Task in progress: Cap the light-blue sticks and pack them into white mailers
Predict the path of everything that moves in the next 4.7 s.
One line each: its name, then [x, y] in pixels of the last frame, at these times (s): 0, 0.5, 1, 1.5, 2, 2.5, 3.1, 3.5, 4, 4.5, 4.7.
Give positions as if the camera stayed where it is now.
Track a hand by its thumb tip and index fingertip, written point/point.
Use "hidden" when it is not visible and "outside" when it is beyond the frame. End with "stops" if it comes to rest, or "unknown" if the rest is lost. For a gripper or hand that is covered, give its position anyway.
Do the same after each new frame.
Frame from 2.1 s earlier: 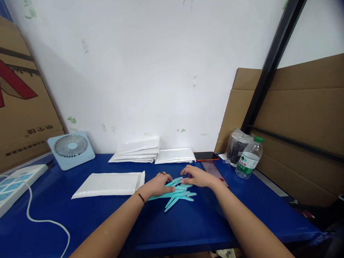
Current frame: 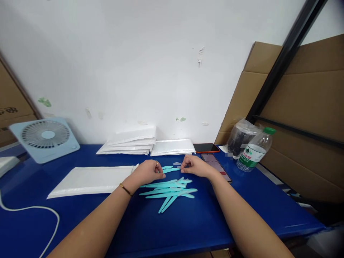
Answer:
left hand: [163, 176]/[161, 175] [163, 177]/[162, 178] [169, 182]/[167, 183] [167, 184]/[164, 184] [163, 173]/[160, 172] [172, 185]/[167, 186] [167, 190]/[163, 189] [165, 173]/[162, 173] [170, 184]/[167, 184] [169, 188]/[167, 188] [165, 181]/[163, 182]
right hand: [183, 172]/[183, 170] [179, 176]/[180, 174] [188, 182]/[187, 179] [182, 180]/[181, 177] [183, 173]/[184, 170] [182, 182]/[182, 179] [179, 187]/[179, 183] [184, 175]/[185, 172] [187, 181]/[186, 178] [193, 191]/[191, 185] [191, 187]/[190, 182]

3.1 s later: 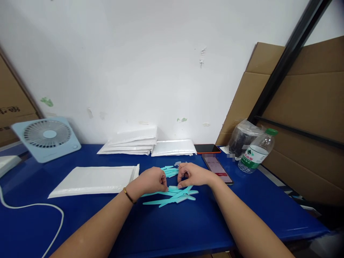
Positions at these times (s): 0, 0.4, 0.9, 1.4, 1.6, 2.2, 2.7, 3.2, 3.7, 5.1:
left hand: [169, 191]/[165, 190] [166, 174]/[163, 173] [171, 185]/[169, 185] [170, 189]/[168, 189] [166, 182]/[164, 183] [169, 187]/[165, 187] [169, 203]/[166, 198] [172, 190]/[167, 170] [168, 185]/[167, 187] [163, 169]/[162, 171]
right hand: [180, 188]/[180, 184] [185, 176]/[186, 173] [189, 182]/[188, 180] [195, 192]/[193, 186] [192, 188]/[191, 183] [192, 191]/[192, 187] [187, 187]/[187, 184] [190, 174]/[190, 174] [181, 166]/[179, 166] [182, 168]/[180, 167]

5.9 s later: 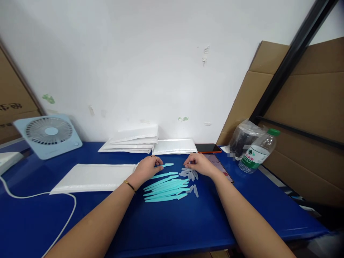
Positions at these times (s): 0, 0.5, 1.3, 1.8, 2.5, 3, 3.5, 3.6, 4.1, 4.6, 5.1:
light-blue stick: hidden hidden hidden hidden [167, 181] [166, 174] hidden hidden hidden hidden hidden
clear plastic cap: hidden hidden hidden hidden hidden hidden hidden hidden [191, 166] [185, 170] [183, 167]
clear plastic cap: hidden hidden hidden hidden [186, 169] [179, 171] hidden hidden hidden hidden hidden
left hand: [162, 168]/[162, 167] [162, 172]/[161, 172] [163, 175]/[161, 176] [163, 175]/[162, 176] [169, 178]/[166, 178] [165, 176]/[164, 177] [167, 177]/[167, 179] [169, 177]/[168, 179] [167, 175]/[165, 172] [163, 175]/[162, 175] [164, 173]/[164, 174]
right hand: [186, 166]/[183, 166] [181, 168]/[180, 169] [184, 174]/[182, 173] [181, 171]/[181, 170] [189, 165]/[189, 166] [181, 173]/[181, 172] [181, 176]/[182, 174] [182, 175]/[182, 174] [190, 162]/[188, 162] [188, 170]/[186, 169] [186, 167]/[184, 166]

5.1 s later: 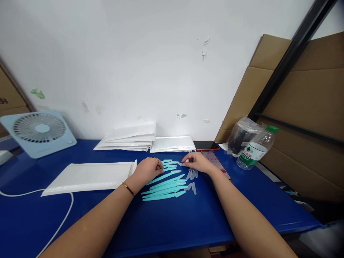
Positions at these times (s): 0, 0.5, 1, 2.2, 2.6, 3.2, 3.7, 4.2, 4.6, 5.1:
light-blue stick: hidden hidden hidden hidden hidden hidden hidden [168, 179] [167, 175] [170, 171]
light-blue stick: hidden hidden hidden hidden [166, 184] [167, 178] [166, 173] hidden hidden hidden
light-blue stick: [167, 182] [167, 182] [167, 182] [165, 171] [165, 171] hidden hidden hidden hidden hidden
clear plastic cap: hidden hidden hidden hidden hidden [184, 173] [176, 171] hidden hidden hidden
clear plastic cap: hidden hidden [191, 169] [181, 168] [176, 169] hidden hidden hidden hidden hidden
left hand: [163, 171]/[162, 172] [165, 168]/[164, 170] [164, 170]/[162, 171] [159, 171]/[159, 175] [161, 170]/[161, 174] [167, 177]/[165, 178] [165, 171]/[163, 172] [168, 180]/[165, 180] [167, 177]/[164, 178] [170, 177]/[167, 177]
right hand: [184, 165]/[183, 164] [179, 168]/[178, 166] [193, 168]/[192, 166] [182, 169]/[181, 168] [179, 169]/[177, 169] [186, 174]/[185, 172] [181, 172]/[178, 170] [189, 175]/[187, 173] [185, 174]/[183, 172] [195, 174]/[191, 171]

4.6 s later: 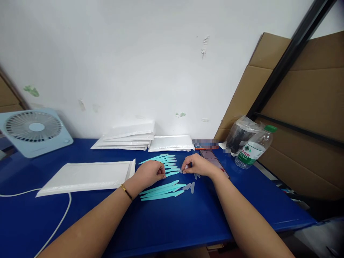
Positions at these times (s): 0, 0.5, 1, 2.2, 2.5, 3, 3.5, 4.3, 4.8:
light-blue stick: hidden hidden hidden hidden hidden [165, 188] [165, 188] [167, 177] [167, 177]
light-blue stick: hidden hidden [162, 186] [164, 176] [166, 174] [165, 174] [168, 170] hidden hidden
clear plastic cap: hidden hidden hidden hidden hidden hidden [197, 172] [186, 169] [186, 172]
clear plastic cap: hidden [195, 174] [185, 170] [177, 173] [173, 175] [176, 171] hidden hidden hidden
left hand: [165, 177]/[163, 177] [169, 177]/[166, 177] [168, 182]/[164, 180] [165, 176]/[164, 176] [166, 173]/[165, 174] [164, 173]/[164, 174] [169, 173]/[168, 172] [167, 178]/[165, 178] [166, 178]/[165, 178]
right hand: [184, 174]/[182, 172] [193, 173]/[190, 170] [189, 171]/[187, 170] [182, 172]/[181, 172] [178, 174]/[177, 174] [181, 170]/[179, 170] [193, 165]/[188, 163] [188, 170]/[186, 166] [188, 175]/[188, 172]

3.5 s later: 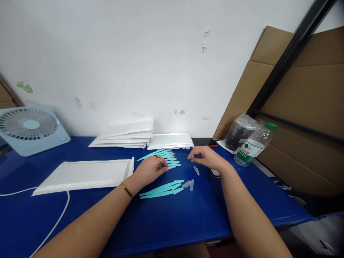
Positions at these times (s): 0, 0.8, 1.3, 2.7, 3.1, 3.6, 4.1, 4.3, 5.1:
light-blue stick: hidden [161, 190] [161, 190] [161, 190] [161, 190] [159, 180] stops
light-blue stick: [164, 186] [166, 175] [166, 175] [165, 172] [165, 170] hidden hidden hidden hidden
clear plastic cap: [187, 184] [187, 184] [187, 184] [187, 184] [187, 184] [182, 183] [181, 180] [180, 181] [178, 173]
clear plastic cap: [196, 170] [185, 167] [185, 170] [175, 170] [174, 169] hidden hidden hidden hidden
left hand: [168, 171]/[167, 170] [166, 176]/[164, 176] [166, 176]/[164, 176] [165, 172]/[163, 174] [165, 172]/[164, 171] [164, 176]/[162, 177] [163, 178]/[162, 178] stops
right hand: [192, 162]/[188, 161] [188, 167]/[185, 164] [187, 173]/[187, 170] [178, 173]/[180, 170] [180, 170]/[179, 167] [186, 185]/[183, 182] [186, 182]/[183, 179] [187, 182]/[184, 179] [183, 173]/[182, 172]

